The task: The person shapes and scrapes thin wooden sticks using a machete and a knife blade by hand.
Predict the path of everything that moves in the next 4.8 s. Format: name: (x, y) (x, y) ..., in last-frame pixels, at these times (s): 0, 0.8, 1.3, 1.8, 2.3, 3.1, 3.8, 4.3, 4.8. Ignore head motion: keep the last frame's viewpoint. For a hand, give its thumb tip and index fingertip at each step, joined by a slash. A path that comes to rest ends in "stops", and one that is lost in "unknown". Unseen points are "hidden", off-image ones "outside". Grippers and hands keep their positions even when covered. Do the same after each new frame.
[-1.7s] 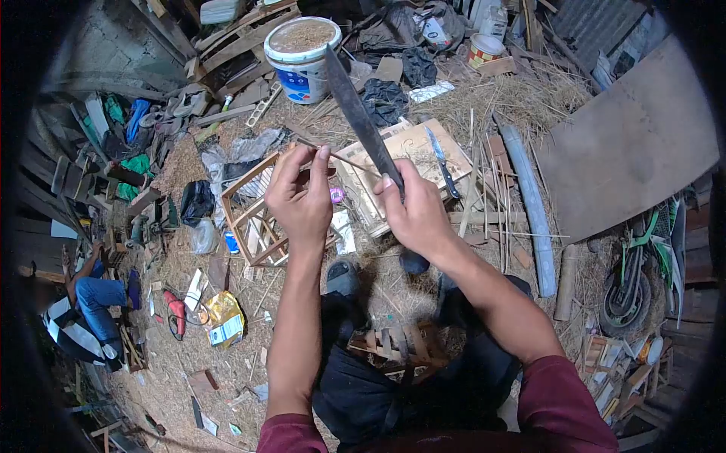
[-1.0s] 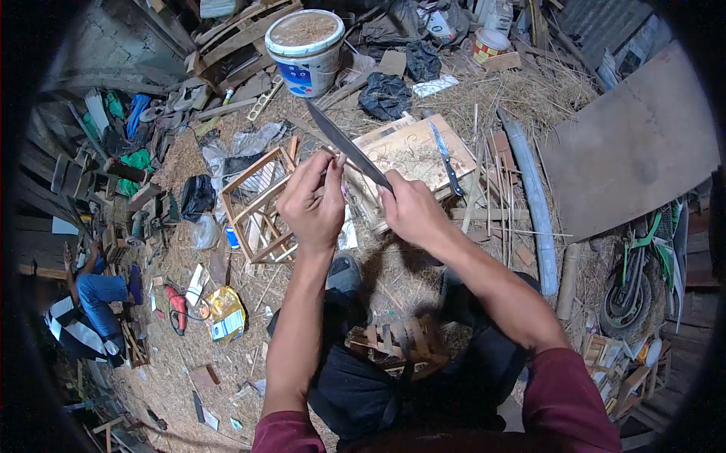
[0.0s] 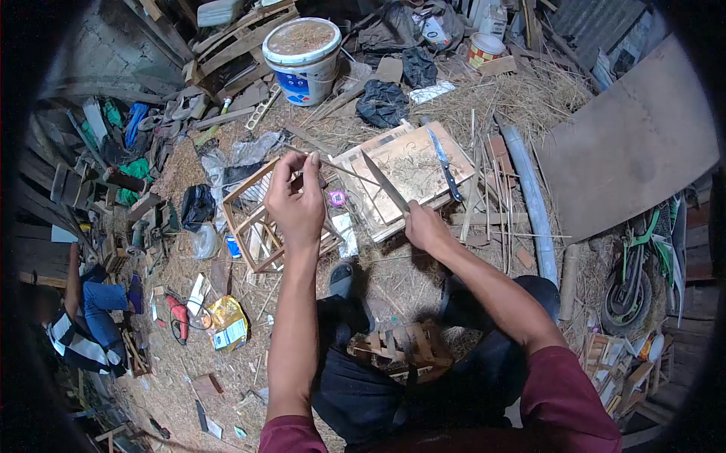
black-handled machete: (392, 193) (364, 172) (390, 191) (414, 159) (410, 178) (425, 144) (463, 130) (403, 174) (388, 187)
thin wooden stick: (332, 165) (338, 168) (342, 146) (331, 165) (342, 197) (364, 208) (372, 238) (342, 172) (327, 172)
left hand: (314, 157)/(306, 157) (320, 156)/(315, 153) (346, 156)/(342, 153) (329, 152)/(334, 142) (340, 174)/(345, 159) (368, 191)/(372, 182) (385, 211)/(393, 194) (324, 163)/(329, 156) (300, 159)/(299, 155)
right hand: (412, 216)/(414, 212) (385, 203)/(390, 202) (402, 214)/(407, 211) (418, 181)/(429, 168) (419, 201)/(424, 183) (425, 170)/(437, 164) (445, 145)/(451, 158) (391, 173)/(394, 190) (387, 177)/(384, 205)

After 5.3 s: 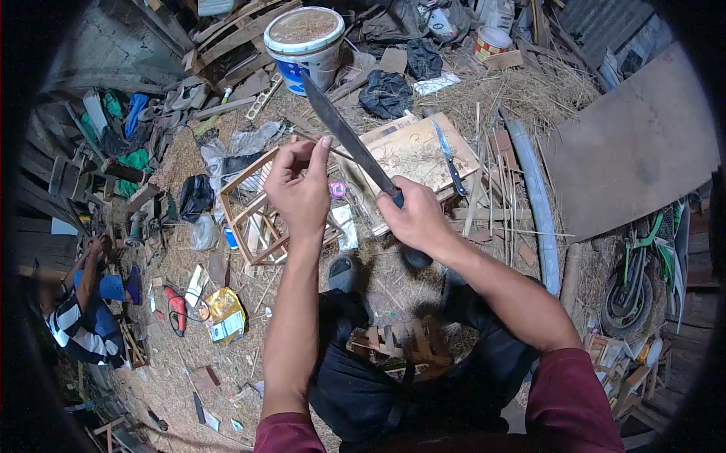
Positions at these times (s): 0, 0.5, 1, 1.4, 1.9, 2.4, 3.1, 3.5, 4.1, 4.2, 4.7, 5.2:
black-handled machete: (362, 156) (370, 135) (360, 141) (373, 174) (395, 192) (355, 156) (359, 159) (397, 186) (398, 189) (381, 176) (360, 138) (361, 137)
thin wooden stick: (338, 153) (367, 154) (355, 153) (341, 168) (350, 170) (351, 166) (365, 171) (354, 165) (347, 155) (349, 157) (366, 156) (361, 151)
left hand: (319, 143)/(316, 146) (366, 149)/(355, 154) (350, 146)/(341, 153) (315, 156)/(313, 167) (323, 156)/(319, 170) (330, 159)/(328, 162) (345, 168)/(340, 170) (337, 157)/(332, 160) (325, 140)/(325, 142) (332, 143)/(329, 148) (360, 147)/(352, 155) (356, 143)/(349, 150)
right hand: (380, 194)/(389, 200) (392, 191)/(394, 191) (388, 194)/(391, 194) (392, 207)/(398, 208) (410, 217)/(415, 219) (380, 209)/(383, 209) (387, 218)/(392, 213) (404, 220)/(409, 215) (404, 212)/(409, 207) (393, 211)/(396, 207) (389, 201)/(388, 183) (388, 199)/(386, 190)

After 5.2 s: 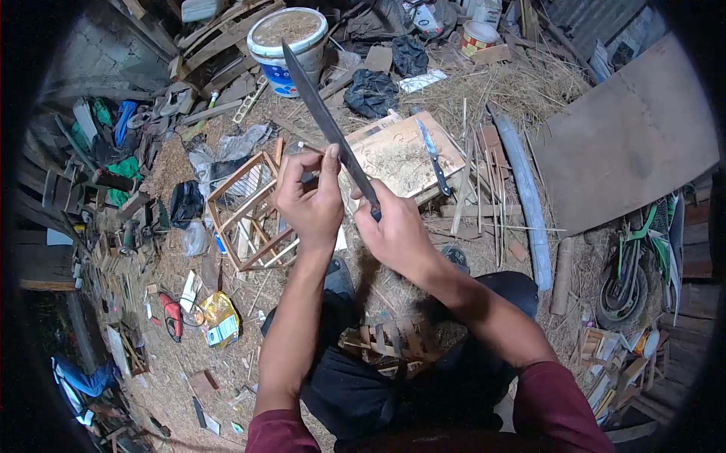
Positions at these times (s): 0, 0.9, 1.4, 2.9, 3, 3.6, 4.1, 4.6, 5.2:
black-handled machete: (338, 143) (389, 191) (346, 145) (393, 191) (398, 185) (403, 177) stops
thin wooden stick: (335, 159) (335, 156) (343, 159) (335, 146) (327, 147) (346, 164) (384, 158) (426, 241) (449, 305)
small black-handled knife: (433, 156) (433, 156) (433, 156) (433, 156) (433, 156) (432, 150) (441, 135) (508, 201) (460, 288)
left hand: (329, 151)/(323, 158) (321, 145)/(317, 150) (333, 149)/(329, 154) (344, 152)/(342, 149) (333, 148)/(334, 143) (344, 147)/(350, 138) (387, 140)/(398, 129) (428, 234)/(438, 239) (458, 302)/(450, 306)
right hand: (365, 205)/(364, 195) (398, 217)/(403, 217) (364, 199)/(365, 193) (398, 214)/(409, 207) (404, 204)/(418, 192) (434, 163)/(443, 156) (440, 148)/(448, 152) (509, 210)/(497, 228) (480, 292)/(481, 299)

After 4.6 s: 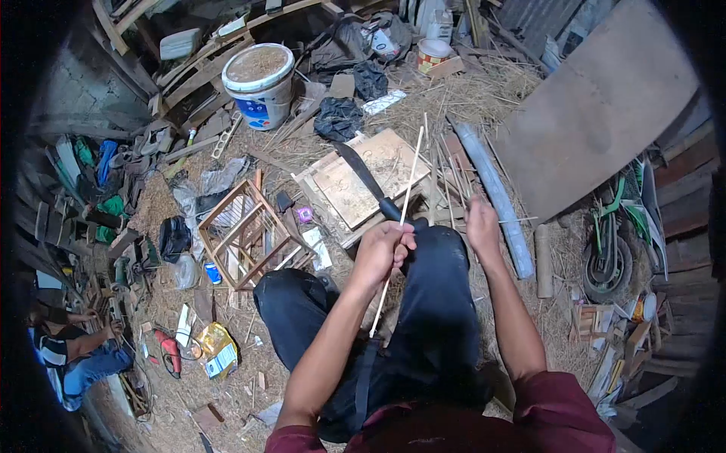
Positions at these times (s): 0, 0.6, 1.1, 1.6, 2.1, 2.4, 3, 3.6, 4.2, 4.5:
thin wooden stick: (399, 231) (430, 286) (440, 288) (434, 309) (439, 289) (440, 291) (445, 288) (445, 290) (426, 328) (401, 346)
small black-handled knife: (467, 190) (441, 274) (454, 279) (459, 277) (453, 279) (459, 274) (463, 273) (463, 274) (470, 264) (471, 256)
left hand: (400, 225)/(410, 229) (437, 281)/(431, 287) (445, 284)/(437, 289) (436, 315)/(432, 318) (445, 290)/(435, 296) (441, 298)/(434, 303) (451, 275)/(452, 286) (452, 273)/(453, 286) (423, 331)/(427, 346) (396, 348)/(409, 357)
right hand: (470, 197)/(463, 216) (457, 273)/(460, 281) (472, 273)/(476, 284) (475, 274)/(475, 282) (469, 273)/(472, 280) (475, 270)/(476, 278) (477, 271)/(478, 278) (477, 270)/(481, 281) (485, 262)/(485, 273) (485, 253)/(481, 269)

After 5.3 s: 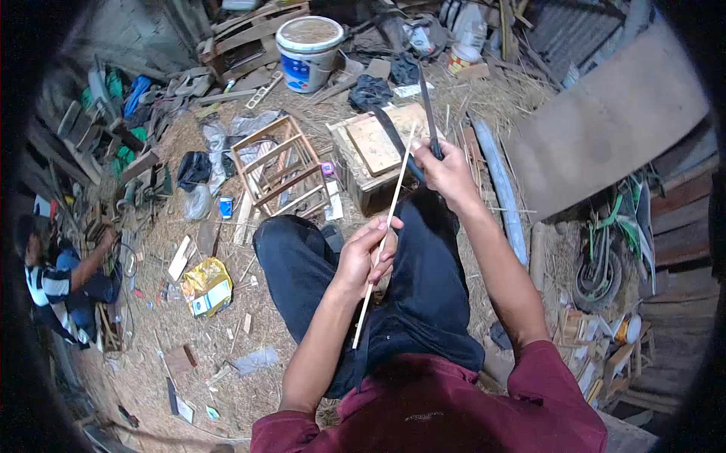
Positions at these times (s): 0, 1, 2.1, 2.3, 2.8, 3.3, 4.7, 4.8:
thin wooden stick: (385, 234) (396, 224) (394, 263) (399, 232) (399, 247) (383, 221) (280, 250) (282, 252)
small black-handled knife: (431, 122) (401, 212) (427, 202) (414, 210) (413, 211) (452, 182) (281, 247) (283, 250)
left hand: (383, 222)/(400, 225) (397, 220)/(396, 228) (389, 271)/(387, 276) (398, 235)/(396, 245) (394, 259)/(390, 264) (383, 225)/(388, 229) (281, 252)/(293, 258) (280, 254)/(290, 261)
right hand: (416, 144)/(415, 146) (430, 233)/(409, 208) (446, 227)/(436, 197) (440, 232)/(424, 205) (440, 234)/(424, 207) (455, 184)/(447, 187) (289, 228)/(309, 235) (291, 230)/(312, 236)

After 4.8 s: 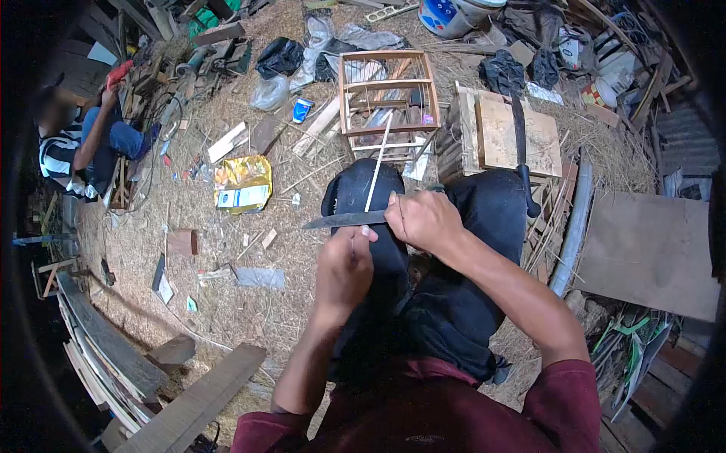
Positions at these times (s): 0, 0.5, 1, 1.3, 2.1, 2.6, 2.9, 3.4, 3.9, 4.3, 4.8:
thin wooden stick: (365, 223) (360, 249) (356, 214) (340, 213) (334, 231) (340, 244) (347, 217) (342, 241) (341, 227) (335, 230) (352, 230)
small black-handled knife: (365, 217) (402, 171) (408, 108) (368, 131) (351, 193) (364, 170) (353, 214) (360, 200) (355, 219) (366, 199) (363, 215)
left hand: (363, 227)/(369, 236) (361, 259)/(366, 261) (358, 211)/(361, 205) (340, 210)/(349, 214) (338, 226)/(354, 232) (345, 244)/(356, 253) (350, 218)/(359, 228) (346, 245)/(356, 250) (343, 231)/(355, 236) (339, 236)/(352, 239) (359, 225)/(368, 234)
right hand: (389, 201)/(406, 217) (408, 166)/(421, 185) (416, 147)/(423, 147) (396, 151)/(399, 138) (384, 207)/(382, 197) (393, 190)/(394, 183) (390, 209)/(387, 202) (393, 205)/(394, 195) (388, 200)/(390, 199) (394, 189)/(397, 189) (393, 215)/(394, 208)

